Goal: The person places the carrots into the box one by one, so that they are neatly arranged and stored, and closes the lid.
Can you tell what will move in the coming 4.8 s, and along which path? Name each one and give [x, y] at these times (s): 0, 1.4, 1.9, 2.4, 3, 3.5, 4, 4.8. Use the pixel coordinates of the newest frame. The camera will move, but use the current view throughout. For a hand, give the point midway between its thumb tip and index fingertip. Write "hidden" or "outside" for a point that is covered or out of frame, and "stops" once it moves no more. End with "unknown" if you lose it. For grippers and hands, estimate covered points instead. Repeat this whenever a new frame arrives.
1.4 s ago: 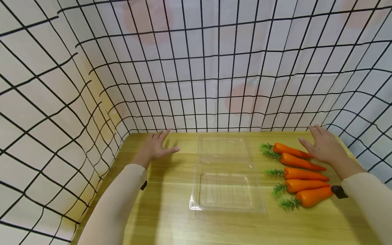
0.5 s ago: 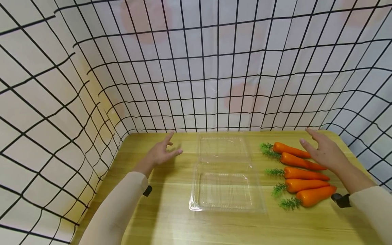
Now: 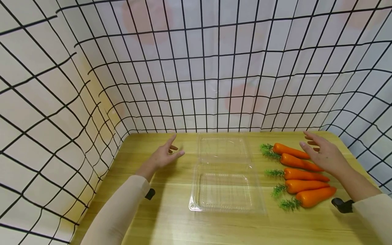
orange toy carrot: [312, 197] [312, 197] [312, 197] [312, 197] [312, 199] [309, 195] [307, 183] [273, 176]
left hand: [184, 142] [194, 150] [197, 152] [200, 155] stops
right hand: [303, 137] [309, 164] [310, 175] [314, 191] [310, 198] [306, 193] [304, 180] [273, 176]

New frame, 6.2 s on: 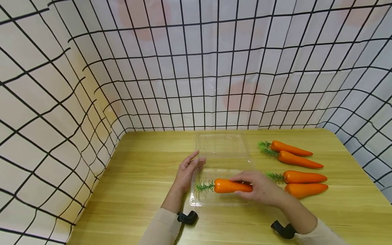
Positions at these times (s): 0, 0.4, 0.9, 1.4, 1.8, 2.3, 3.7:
orange toy carrot: [232, 186] [228, 192] stops
right hand: [233, 186] [229, 191] [228, 194] [227, 195] [227, 195] [236, 185] [287, 175]

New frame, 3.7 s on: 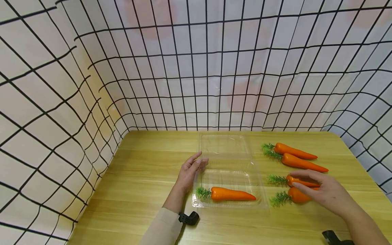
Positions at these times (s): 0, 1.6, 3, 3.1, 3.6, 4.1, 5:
orange toy carrot: [302, 196] [302, 196] [305, 193] [305, 192] [305, 189] [303, 187] [289, 182]
right hand: [291, 178] [301, 185] [303, 191] [304, 190] [304, 187] [302, 186] [288, 181]

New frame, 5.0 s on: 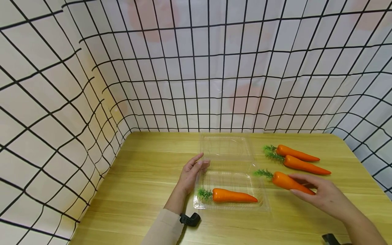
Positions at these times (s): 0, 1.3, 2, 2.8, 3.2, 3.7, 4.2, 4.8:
orange toy carrot: [290, 183] [271, 182] [260, 181] [248, 180] [241, 181] [235, 184] [231, 185] [230, 186]
right hand: [290, 183] [272, 182] [260, 181] [247, 179] [241, 180] [233, 183] [228, 184] [228, 186]

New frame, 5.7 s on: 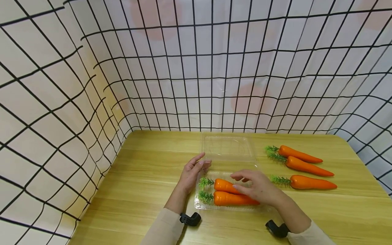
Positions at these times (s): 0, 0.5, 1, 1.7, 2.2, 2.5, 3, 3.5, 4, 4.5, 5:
orange toy carrot: [311, 183] [311, 183] [311, 183] [311, 183] [311, 183] [307, 183] [307, 183] [303, 181] [300, 177] [290, 174] [280, 172]
right hand: [233, 182] [247, 176] [272, 167] [294, 167] [301, 176] [300, 177] [301, 179] [299, 180] [297, 174] [286, 171] [278, 169]

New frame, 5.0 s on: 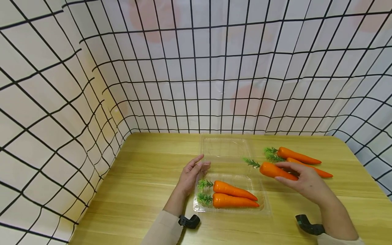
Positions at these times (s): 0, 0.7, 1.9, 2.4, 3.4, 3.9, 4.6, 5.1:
orange toy carrot: [277, 173] [265, 174] [245, 177] [236, 178] [232, 178] stops
right hand: [277, 170] [265, 173] [246, 177] [235, 178] [230, 177] [231, 177] [255, 166] [276, 159]

